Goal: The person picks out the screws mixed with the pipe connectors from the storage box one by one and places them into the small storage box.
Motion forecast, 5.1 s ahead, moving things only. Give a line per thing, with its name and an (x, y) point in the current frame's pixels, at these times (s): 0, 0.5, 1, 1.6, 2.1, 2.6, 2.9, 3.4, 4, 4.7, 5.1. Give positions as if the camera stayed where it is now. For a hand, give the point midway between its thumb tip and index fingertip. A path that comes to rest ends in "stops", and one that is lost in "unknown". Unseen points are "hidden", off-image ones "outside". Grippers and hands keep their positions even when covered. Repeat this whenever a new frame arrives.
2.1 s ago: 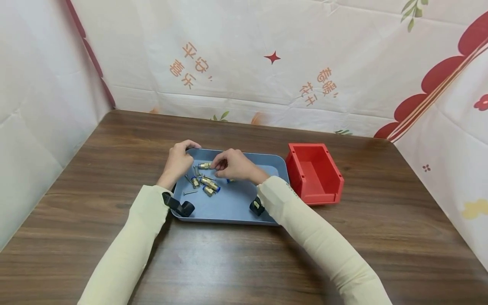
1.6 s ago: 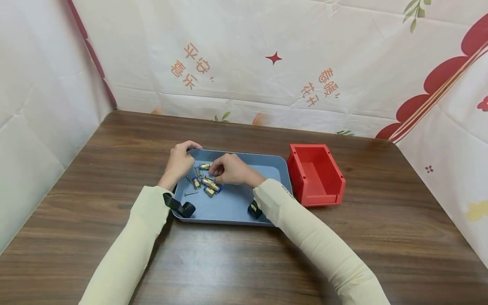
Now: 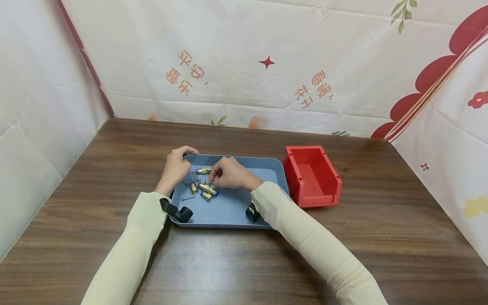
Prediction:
silver screw: (209, 182) (215, 179) (229, 175) (244, 172) (261, 167) (284, 162) (296, 162) (307, 164) (310, 169) stops
right hand: (220, 182) (227, 178) (240, 175) (256, 172) (272, 168) (295, 162) (307, 162) (319, 166) (319, 167) (315, 165) (307, 160)

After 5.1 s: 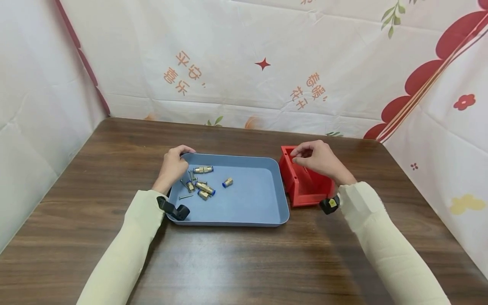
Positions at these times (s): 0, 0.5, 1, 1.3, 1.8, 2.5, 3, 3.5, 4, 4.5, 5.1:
right hand: (302, 159) (281, 156) (254, 162) (242, 166) (225, 173) (214, 180) (212, 183) (212, 183) (212, 183) (214, 182) (220, 179)

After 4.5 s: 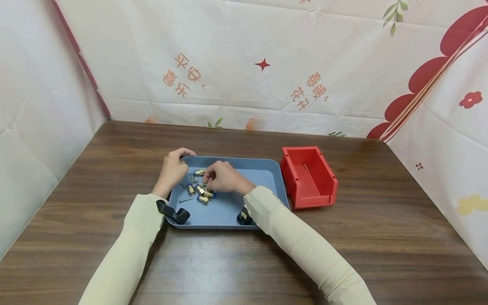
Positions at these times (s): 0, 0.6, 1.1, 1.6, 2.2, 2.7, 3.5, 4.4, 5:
silver screw: (203, 185) (209, 184) (215, 179) (224, 175) (231, 175) (249, 173) (281, 161) (302, 167) (302, 189)
right hand: (214, 185) (221, 182) (227, 178) (236, 174) (242, 176) (258, 173) (295, 163) (316, 169) (315, 169)

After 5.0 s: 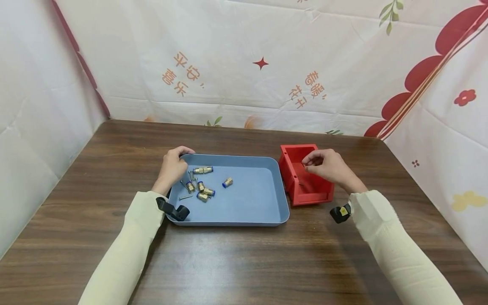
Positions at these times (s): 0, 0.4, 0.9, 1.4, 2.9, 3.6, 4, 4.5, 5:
right hand: (313, 167) (311, 164) (292, 159) (259, 169) (220, 190) (217, 192) stops

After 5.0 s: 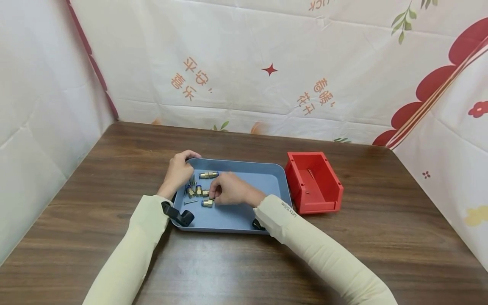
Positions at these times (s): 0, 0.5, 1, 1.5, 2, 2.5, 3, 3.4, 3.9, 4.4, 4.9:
silver screw: (213, 201) (214, 198) (223, 193) (237, 188) (246, 185) (255, 182) (267, 178) (278, 174) (291, 170) (303, 170) (308, 171)
right hand: (222, 199) (225, 196) (233, 193) (246, 189) (256, 186) (265, 183) (278, 180) (288, 176) (303, 172) (316, 172) (322, 173)

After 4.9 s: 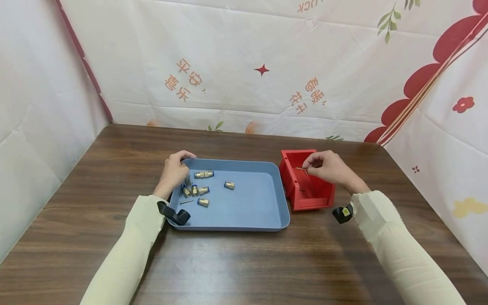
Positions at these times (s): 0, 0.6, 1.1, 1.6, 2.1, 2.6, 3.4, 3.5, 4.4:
right hand: (314, 170) (313, 171) (312, 171) (307, 164) (286, 160) (259, 161) (228, 178) (225, 180) (207, 194)

